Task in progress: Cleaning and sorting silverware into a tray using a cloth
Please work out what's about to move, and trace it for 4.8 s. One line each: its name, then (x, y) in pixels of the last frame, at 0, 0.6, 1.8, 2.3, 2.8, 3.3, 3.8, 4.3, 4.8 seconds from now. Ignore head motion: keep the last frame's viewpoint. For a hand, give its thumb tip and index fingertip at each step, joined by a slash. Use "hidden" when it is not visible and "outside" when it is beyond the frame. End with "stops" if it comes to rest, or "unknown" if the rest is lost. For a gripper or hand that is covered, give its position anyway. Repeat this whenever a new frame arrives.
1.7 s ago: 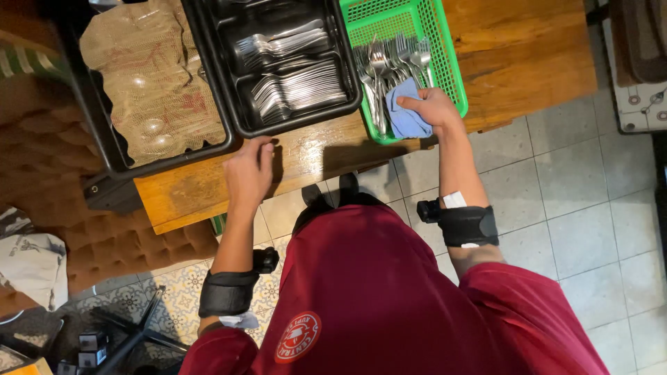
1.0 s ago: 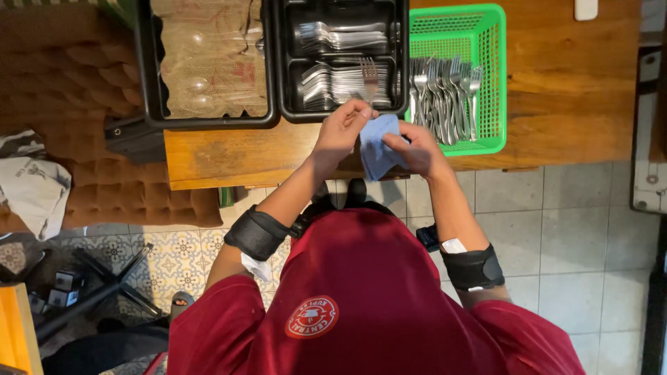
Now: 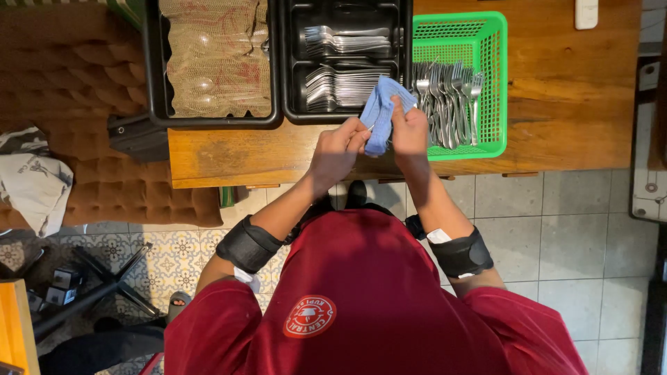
blue cloth: (384, 112) (405, 98) (362, 117) (377, 165) (409, 94) (384, 55) (432, 53) (433, 133) (432, 122)
metal fork: (381, 115) (389, 122) (381, 97) (358, 144) (369, 74) (347, 34) hidden hidden hidden
left hand: (367, 132)/(364, 137) (361, 145)/(360, 153) (358, 135)/(362, 139) (337, 130)/(337, 130) (310, 126)/(308, 119) (298, 139)/(297, 132) (305, 142)/(305, 136) (329, 147)/(330, 141) (346, 152)/(347, 147)
right hand: (395, 99)/(382, 108) (422, 87)/(412, 80) (371, 110)/(360, 116) (370, 158)/(364, 155) (414, 80)/(412, 74) (387, 43)/(386, 35) (437, 37)/(444, 31) (429, 121)/(440, 119) (428, 108)/(432, 107)

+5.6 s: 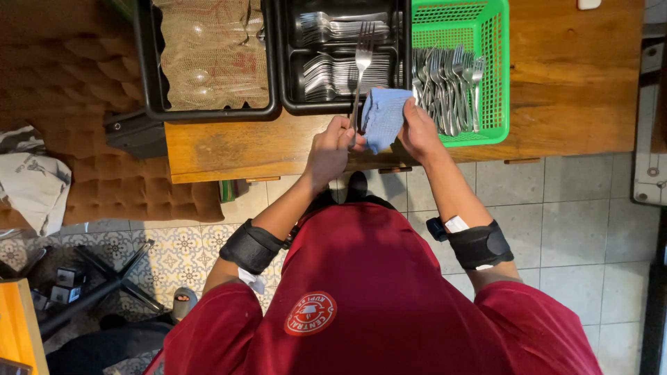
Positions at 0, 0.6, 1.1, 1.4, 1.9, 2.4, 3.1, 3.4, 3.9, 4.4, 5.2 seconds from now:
blue cloth: (382, 117) (381, 108) (393, 104) (388, 101) (376, 101) (346, 113) (381, 151) (398, 111) (377, 29) (408, 17) (452, 115)
metal fork: (359, 85) (383, 115) (385, 119) (382, 115) (381, 105) (364, 88) (350, 132) (351, 93) (336, 18) hidden hidden
left hand: (351, 131)/(354, 130) (360, 153)/(364, 149) (355, 152)/(357, 152) (351, 154)/(351, 154) (355, 145)/(356, 143) (350, 134)/(348, 128) (326, 123)/(325, 124) (308, 121)/(309, 118) (279, 135)/(281, 129) (280, 135)/(283, 131) (324, 143)/(325, 141)
right hand: (411, 96)/(382, 92) (393, 94)/(388, 79) (407, 79)/(400, 79) (405, 81)/(396, 81) (396, 83)/(382, 81) (356, 109)/(344, 118) (374, 146)/(373, 149) (389, 101)/(386, 97) (377, 27)/(372, 24) (406, 10)/(411, 5) (450, 109)/(464, 101)

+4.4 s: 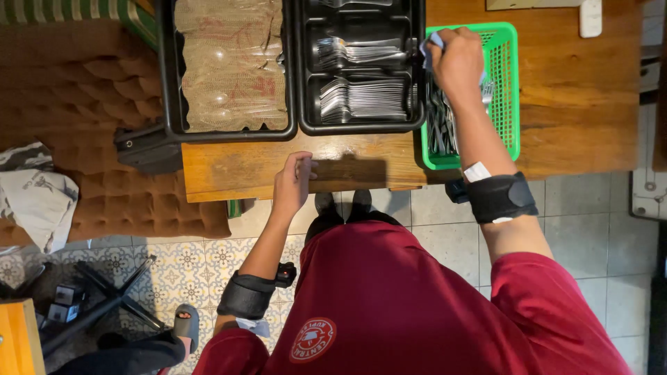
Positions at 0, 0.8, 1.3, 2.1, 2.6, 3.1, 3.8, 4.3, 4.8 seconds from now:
blue cloth: (432, 50) (468, 138) (473, 129) (465, 128) (393, 149) (379, 135) (396, 122) (407, 127) (413, 124)
metal fork: hidden hidden hidden (467, 101) (384, 119) (385, 128) (398, 129) (405, 137) (405, 138)
left hand: (306, 160)/(309, 156) (350, 169)/(350, 166) (361, 170)/(359, 166) (376, 168)/(375, 164) (379, 155)/(380, 145) (368, 150)/(370, 146) (373, 158)/(375, 156) (378, 165)/(381, 165) (379, 168)/(380, 168)
right hand: (431, 44)/(436, 39) (466, 133)/(479, 125) (476, 122)/(486, 118) (464, 114)/(470, 106) (395, 132)/(393, 124) (409, 129)/(386, 123) (442, 114)/(419, 94) (419, 110)/(405, 116) (433, 107)/(415, 111)

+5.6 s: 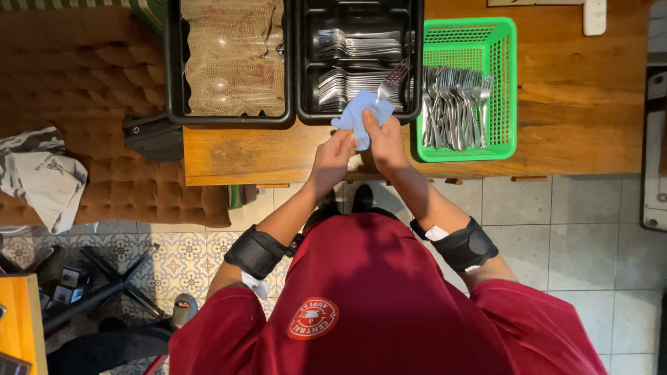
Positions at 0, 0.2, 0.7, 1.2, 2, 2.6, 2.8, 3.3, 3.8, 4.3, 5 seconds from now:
blue cloth: (362, 117) (369, 112) (388, 107) (373, 110) (361, 124) (381, 136) (390, 110) (384, 44) (397, 40) (465, 87) (456, 110)
metal fork: (373, 106) (379, 104) (382, 112) (375, 106) (359, 113) (334, 131) (353, 103) (348, 37) hidden hidden hidden
left hand: (352, 138)/(357, 141) (354, 134)/(356, 143) (353, 144)/(351, 148) (351, 138)/(349, 143) (346, 136)/(350, 143) (304, 125)/(310, 126) (299, 124)/(306, 123) (290, 133)/(298, 132) (291, 135)/(299, 133) (308, 138)/(313, 136) (322, 146)/(324, 141)
right hand: (366, 112)/(357, 114) (378, 101)/(368, 100) (394, 88)/(384, 92) (381, 96)/(371, 93) (362, 121)/(353, 120) (377, 137)/(372, 131) (389, 107)/(385, 106) (393, 46)/(387, 37) (403, 44)/(406, 37) (464, 76)/(468, 71) (451, 115)/(463, 111)

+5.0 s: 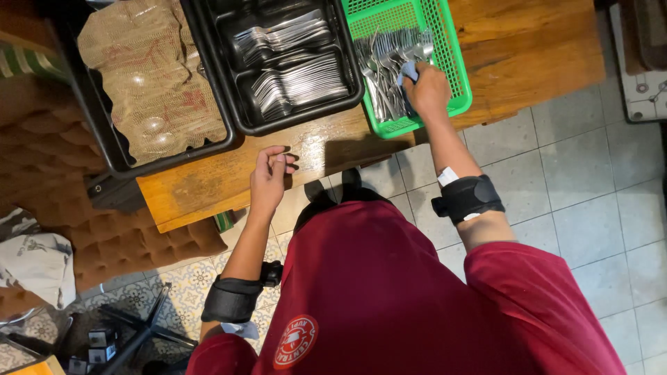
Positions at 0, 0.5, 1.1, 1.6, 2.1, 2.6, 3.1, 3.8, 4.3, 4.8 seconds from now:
blue cloth: (409, 73) (405, 78) (329, 119) (312, 127) (308, 145) (315, 139) (324, 114) (309, 107) (324, 92) (315, 95)
metal fork: hidden (394, 53) (309, 96) (285, 109) (298, 112) (272, 104) (287, 104) (312, 104) (323, 112) (321, 110)
left hand: (281, 156)/(283, 150) (286, 155)/(290, 150) (314, 148)/(309, 138) (291, 149)/(292, 141) (291, 150)/(288, 145) (277, 145)/(276, 143) (289, 146)/(294, 142) (305, 151)/(308, 146) (307, 161)/(311, 156) (305, 157)/(309, 158)
right hand: (405, 80)/(416, 72) (395, 67)/(400, 62) (316, 115)/(314, 107) (325, 102)/(299, 100) (303, 127)/(289, 101) (341, 127)/(338, 118) (329, 98)/(340, 95) (318, 99)/(310, 88) (337, 78)/(339, 71) (325, 82)/(320, 74)

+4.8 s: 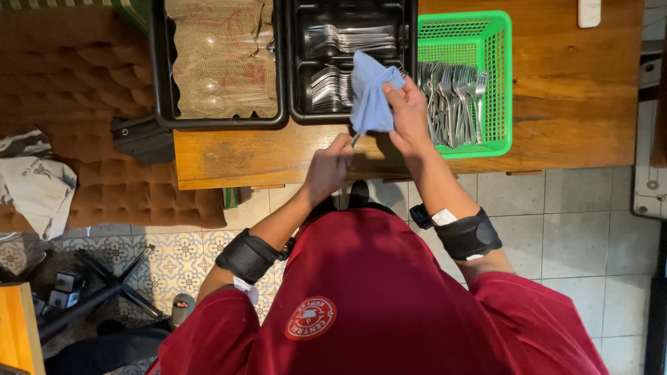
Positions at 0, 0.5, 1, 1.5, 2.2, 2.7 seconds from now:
blue cloth: (373, 94) (363, 107) (343, 120) (356, 107) (342, 121) (367, 111)
metal fork: (375, 108) (371, 105) (362, 100) (376, 91) (371, 76) (351, 60)
left hand: (348, 147)/(351, 149) (349, 147)/(354, 138) (343, 151)/(346, 130) (347, 139)/(351, 140) (340, 132)/(345, 135) (350, 145)/(347, 140)
right hand: (386, 85)/(384, 77) (383, 87)/(372, 91) (357, 106)/(349, 101) (377, 89)/(366, 89) (353, 111)/(344, 113) (374, 90)/(379, 88)

